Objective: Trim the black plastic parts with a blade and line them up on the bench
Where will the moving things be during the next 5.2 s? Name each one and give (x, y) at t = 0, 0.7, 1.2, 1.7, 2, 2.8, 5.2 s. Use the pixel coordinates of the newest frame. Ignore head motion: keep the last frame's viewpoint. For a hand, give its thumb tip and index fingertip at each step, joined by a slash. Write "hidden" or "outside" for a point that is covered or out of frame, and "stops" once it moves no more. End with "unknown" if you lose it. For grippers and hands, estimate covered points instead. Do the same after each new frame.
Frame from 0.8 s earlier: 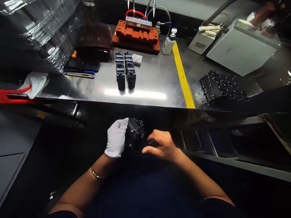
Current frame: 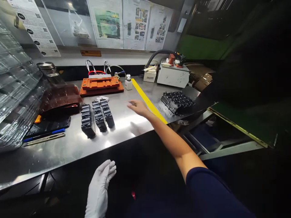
black plastic part: (169, 104) (134, 137) (128, 157) (129, 158) (128, 157) (127, 156) (111, 189)
slim metal trimming knife: (134, 104) (151, 145) (144, 136) (144, 134) (148, 142) (148, 141) (130, 185)
left hand: (107, 164)/(108, 161) (133, 147)/(130, 142) (125, 160)/(122, 150) (125, 161)/(122, 150) (124, 161)/(122, 150) (124, 160)/(120, 150) (109, 178)/(111, 178)
right hand: (130, 105)/(132, 103) (145, 147)/(147, 143) (131, 135)/(134, 137) (132, 135)/(135, 138) (135, 146)/(138, 148) (135, 144)/(138, 146) (130, 185)/(129, 186)

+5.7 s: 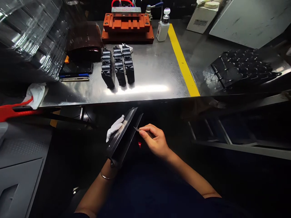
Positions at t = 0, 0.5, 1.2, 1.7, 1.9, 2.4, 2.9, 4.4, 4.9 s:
black plastic part: (124, 135) (124, 135) (124, 135) (121, 128) (122, 119) (100, 126) hidden (134, 139) (130, 154)
slim metal trimming knife: (143, 132) (139, 144) (144, 136) (160, 125) (158, 127) (140, 127) (147, 129) (158, 112) (166, 119)
right hand: (140, 131)/(139, 132) (137, 145)/(135, 144) (141, 137)/(138, 138) (146, 128)/(147, 116) (140, 130)/(142, 119) (140, 128)/(138, 129) (147, 127)/(146, 130) (152, 114)/(149, 114) (156, 129)/(153, 128)

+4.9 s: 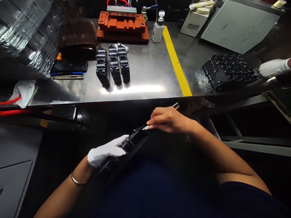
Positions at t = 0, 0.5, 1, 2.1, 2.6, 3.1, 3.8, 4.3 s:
black plastic part: (125, 151) (131, 140) (131, 140) (134, 138) (130, 139) (133, 142) (131, 144) (131, 144)
slim metal trimming knife: (160, 117) (153, 119) (154, 123) (159, 131) (161, 130) (159, 134) (154, 130) (155, 131)
left hand: (126, 151)/(137, 140) (132, 140)/(137, 134) (134, 136)/(136, 129) (136, 145)/(130, 131) (128, 142)/(126, 133) (131, 146)/(132, 140) (131, 144)/(133, 138) (131, 142)/(134, 137)
right hand: (150, 127)/(147, 126) (147, 115)/(143, 118) (147, 121)/(146, 126) (143, 144)/(157, 139) (149, 132)/(152, 136) (147, 141)/(163, 144) (142, 154)/(150, 138) (141, 150)/(153, 139)

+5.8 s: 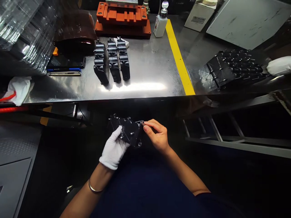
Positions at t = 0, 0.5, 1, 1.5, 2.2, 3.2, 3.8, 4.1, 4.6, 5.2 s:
black plastic part: (126, 130) (124, 131) (126, 137) (125, 136) (126, 137) (130, 127) (125, 128) (125, 128) (123, 129) (123, 130)
slim metal trimming knife: (147, 124) (148, 127) (146, 123) (152, 144) (151, 136) (166, 120) (153, 124) (151, 128) (155, 123) (152, 132)
left hand: (122, 128)/(126, 121) (119, 128)/(121, 124) (121, 132)/(121, 130) (123, 141)/(126, 133) (122, 135)/(122, 134) (116, 133)/(120, 135) (124, 130)/(129, 121) (125, 130)/(130, 120) (125, 138)/(127, 131) (129, 136)/(124, 136)
right hand: (144, 127)/(141, 124) (146, 128)/(142, 126) (144, 127)/(140, 126) (146, 170)/(151, 156) (140, 150)/(150, 143) (154, 127)/(151, 116) (142, 123)/(141, 126) (140, 127)/(141, 124) (154, 124)/(153, 128) (135, 146)/(146, 139)

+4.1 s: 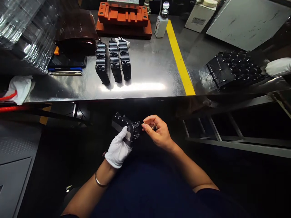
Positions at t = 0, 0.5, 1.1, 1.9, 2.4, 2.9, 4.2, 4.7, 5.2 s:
black plastic part: (126, 128) (124, 128) (124, 130) (129, 138) (134, 142) (138, 141) (127, 131) (125, 132) (125, 132)
slim metal trimming knife: (152, 127) (155, 122) (153, 131) (158, 122) (158, 124) (159, 130) (148, 125) (150, 131) (149, 131)
left hand: (126, 130)/(130, 119) (127, 137)/(128, 131) (130, 135)/(125, 135) (125, 135)/(129, 127) (127, 136)/(132, 131) (133, 137)/(138, 131) (127, 136)/(124, 131) (124, 136)/(126, 126) (126, 137)/(128, 127)
right hand: (142, 126)/(142, 124) (155, 124)/(154, 128) (137, 145)/(147, 138) (142, 131)/(150, 130) (146, 135)/(155, 136) (153, 139)/(161, 142) (147, 125)/(142, 130) (147, 133)/(142, 133) (146, 132)/(142, 133)

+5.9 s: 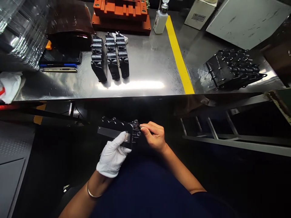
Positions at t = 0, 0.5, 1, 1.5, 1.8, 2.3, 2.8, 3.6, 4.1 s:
black plastic part: (119, 131) (116, 130) (106, 129) (104, 132) (109, 130) (109, 129) (110, 129) (124, 131) (127, 133)
slim metal trimming knife: (145, 127) (148, 132) (146, 136) (147, 132) (155, 121) (155, 135) (157, 135) (161, 130) (163, 133)
left hand: (123, 135)/(125, 129) (125, 133)/(122, 133) (128, 137)/(127, 134) (129, 141)/(128, 141) (127, 137)/(125, 137) (128, 134)/(125, 134) (129, 135)/(126, 137) (132, 135)/(135, 131) (133, 135)/(135, 134)
right hand: (140, 129)/(137, 128) (146, 132)/(142, 138) (142, 136)/(141, 144) (142, 133)/(139, 137) (152, 123)/(151, 118) (141, 132)/(142, 136) (141, 135)/(144, 140) (144, 142)/(149, 142) (148, 150)/(157, 150)

